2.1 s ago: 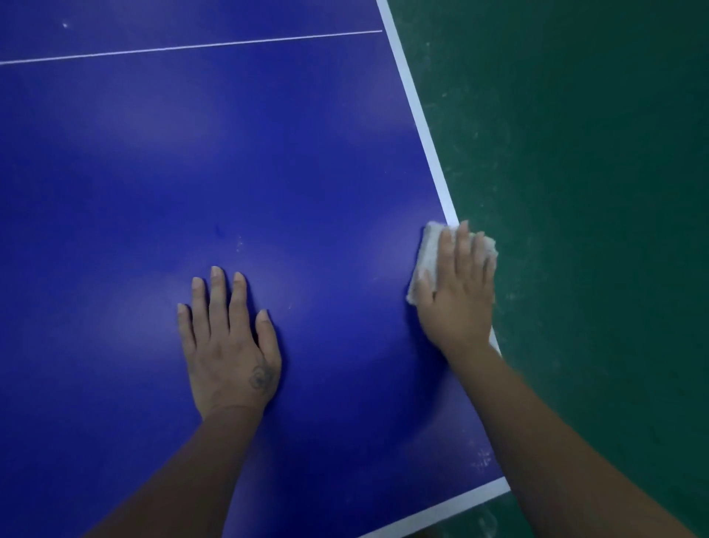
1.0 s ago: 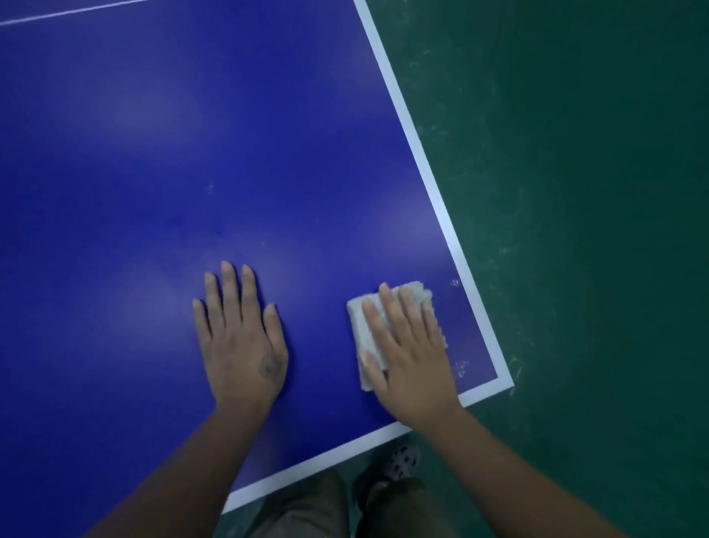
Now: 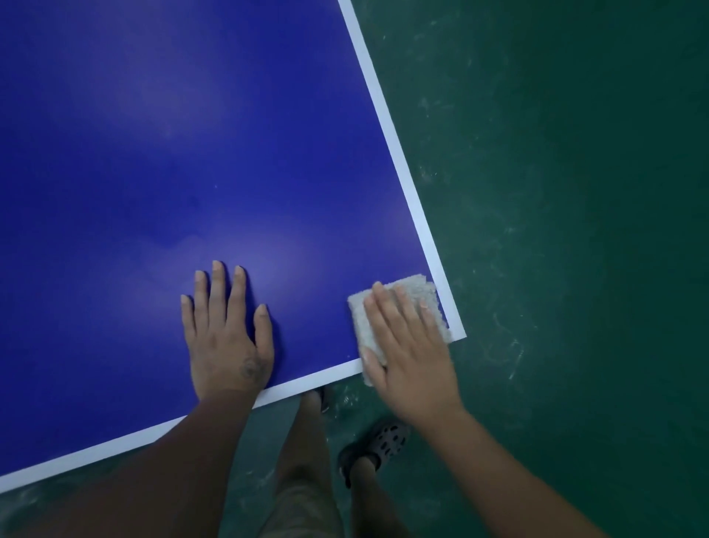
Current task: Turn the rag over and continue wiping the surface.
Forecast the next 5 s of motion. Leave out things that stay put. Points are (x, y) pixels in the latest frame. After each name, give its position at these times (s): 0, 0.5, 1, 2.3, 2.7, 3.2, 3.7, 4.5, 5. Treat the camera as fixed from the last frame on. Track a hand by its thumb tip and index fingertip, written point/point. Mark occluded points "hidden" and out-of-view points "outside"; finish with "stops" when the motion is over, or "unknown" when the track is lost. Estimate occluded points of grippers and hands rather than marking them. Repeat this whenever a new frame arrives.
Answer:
white rag: (399, 327) (345, 346) (395, 264) (432, 286) (491, 172) outside outside outside outside
left hand: (255, 305)/(226, 269) (255, 304)/(229, 269) (254, 304)/(228, 267) (332, 291)/(283, 283) (417, 248)/(369, 239) (402, 119)/(360, 122) (263, 25)/(226, 32) outside/(208, 6) outside/(206, 4)
right hand: (372, 342)/(380, 296) (320, 369)/(312, 320) (372, 280)/(367, 236) (444, 311)/(408, 309) (503, 166)/(479, 164) outside outside outside outside

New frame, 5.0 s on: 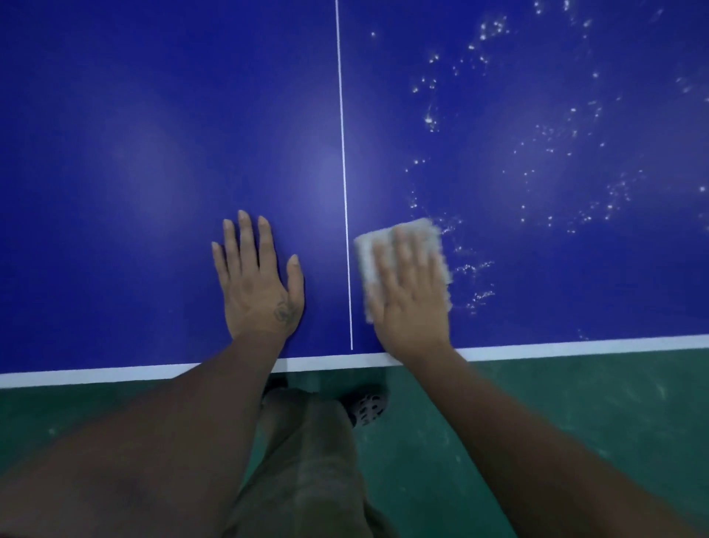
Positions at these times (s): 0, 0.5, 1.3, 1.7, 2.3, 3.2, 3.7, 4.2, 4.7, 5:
white rag: (402, 271) (360, 219) (413, 283) (506, 304) (503, 236) (411, 129) (436, 153) (362, 111) (411, 62) (437, 75)
left hand: (287, 256)/(251, 220) (285, 255)/(251, 220) (284, 255)/(251, 219) (284, 255)/(251, 219) (284, 254)/(252, 219) (343, 245)/(293, 219) (334, 247)/(292, 220) stops
right hand: (372, 281)/(382, 235) (342, 239)/(334, 196) (387, 285)/(402, 243) (479, 307)/(504, 270) (477, 242)/(498, 206) (390, 146)/(390, 105) (414, 169)/(421, 128) (341, 130)/(330, 90) (385, 77)/(384, 35) (408, 82)/(420, 38)

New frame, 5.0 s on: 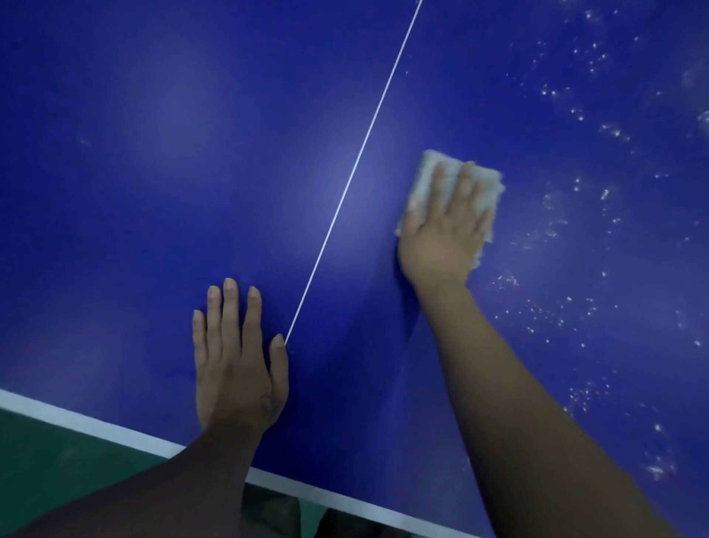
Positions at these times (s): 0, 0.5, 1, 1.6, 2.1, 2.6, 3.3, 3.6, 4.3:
white rag: (451, 207) (407, 280) (426, 310) (521, 364) (541, 420) (550, 477) (565, 513) outside (580, 521)
left hand: (268, 335)/(239, 290) (270, 335)/(242, 289) (269, 336)/(242, 290) (289, 360)/(277, 319) (317, 394)/(302, 351) (319, 396)/(308, 355) (491, 433)/(470, 386) (485, 426)/(465, 383) (484, 426)/(467, 384)
right hand: (420, 201)/(450, 164) (377, 284)/(395, 243) (397, 316)/(412, 273) (498, 355)/(530, 319) (516, 412)/(546, 377) (519, 469)/(549, 434) (533, 508)/(557, 468) (665, 537)/(696, 510) (545, 518)/(572, 480)

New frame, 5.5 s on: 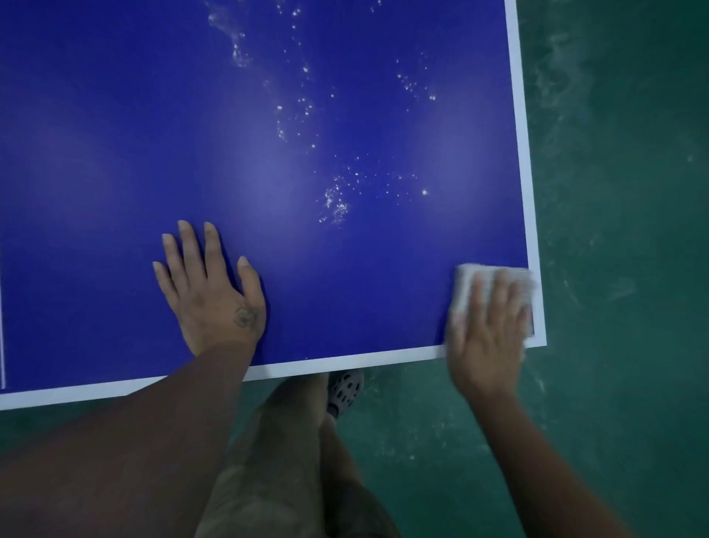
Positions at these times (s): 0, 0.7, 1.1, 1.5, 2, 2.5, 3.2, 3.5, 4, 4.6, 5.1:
white rag: (491, 310) (396, 209) (516, 257) (522, 312) (482, 281) (514, 236) (293, 214) (477, 233) (244, 182) (446, 167) (488, 178)
left hand: (234, 258)/(194, 225) (228, 260)/(195, 227) (227, 261)/(195, 227) (229, 262)/(196, 228) (229, 261)/(196, 226) (229, 261)/(196, 228) (227, 260)/(194, 227) (227, 262)/(194, 228) (226, 264)/(193, 231) (227, 265)/(195, 231) (271, 236)/(225, 231)
right hand: (466, 311)/(492, 277) (377, 219)/(383, 179) (498, 258)/(516, 223) (502, 308)/(525, 274) (465, 284)/(473, 246) (498, 235)/(519, 201) (269, 233)/(264, 188) (458, 233)/(481, 200) (208, 199)/(200, 151) (424, 178)/(419, 142) (460, 192)/(458, 142)

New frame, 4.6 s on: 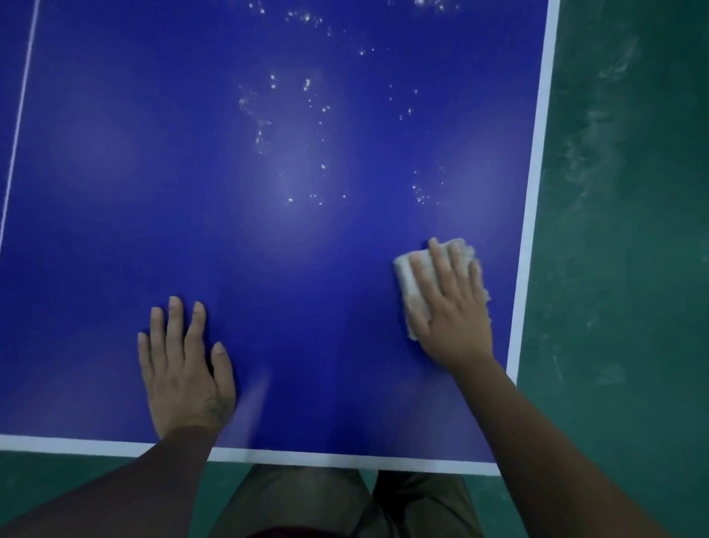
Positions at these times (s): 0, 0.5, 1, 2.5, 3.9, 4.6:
white rag: (441, 287) (480, 307) (473, 288) (321, 236) (348, 139) (252, 10)
left hand: (210, 345)/(185, 305) (257, 326)/(214, 314) (335, 331)/(288, 331) (326, 337)/(283, 331) (317, 212)/(274, 219) (316, 213)/(276, 224)
right hand: (417, 293)/(421, 254) (451, 312)/(458, 265) (456, 309)/(446, 267) (322, 263)/(283, 243) (345, 168)/(308, 141) (241, 34)/outside

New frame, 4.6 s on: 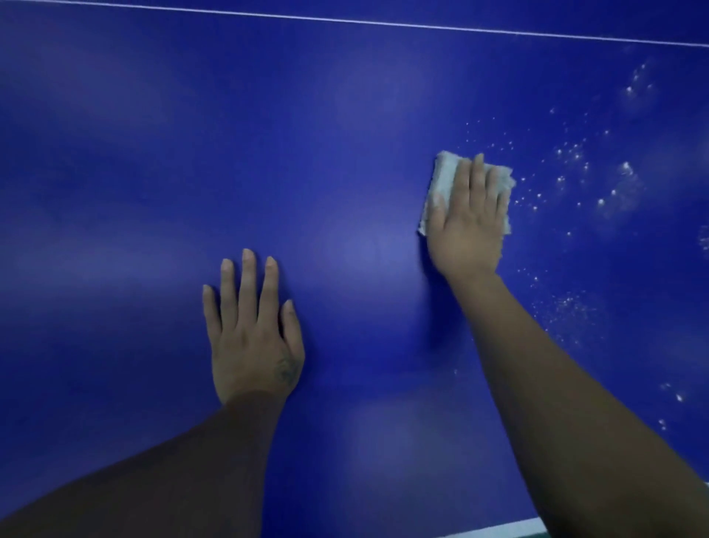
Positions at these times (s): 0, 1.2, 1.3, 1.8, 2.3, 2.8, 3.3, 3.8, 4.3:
white rag: (466, 201) (470, 102) (441, 132) (427, 195) (425, 241) (465, 268) (488, 311) (501, 410) (510, 464)
left hand: (280, 301)/(258, 260) (280, 305)/(261, 262) (281, 304)/(262, 262) (280, 303)/(262, 261) (280, 302)/(261, 259) (278, 302)/(263, 260) (281, 308)/(264, 264) (333, 433)/(294, 386) (334, 434)/(296, 388)
right hand: (441, 194)/(472, 161) (445, 92)/(473, 61) (412, 132)/(429, 94) (401, 203)/(411, 162) (404, 252)/(405, 210) (441, 276)/(451, 233) (465, 312)/(487, 272) (478, 409)/(502, 365) (482, 467)/(492, 419)

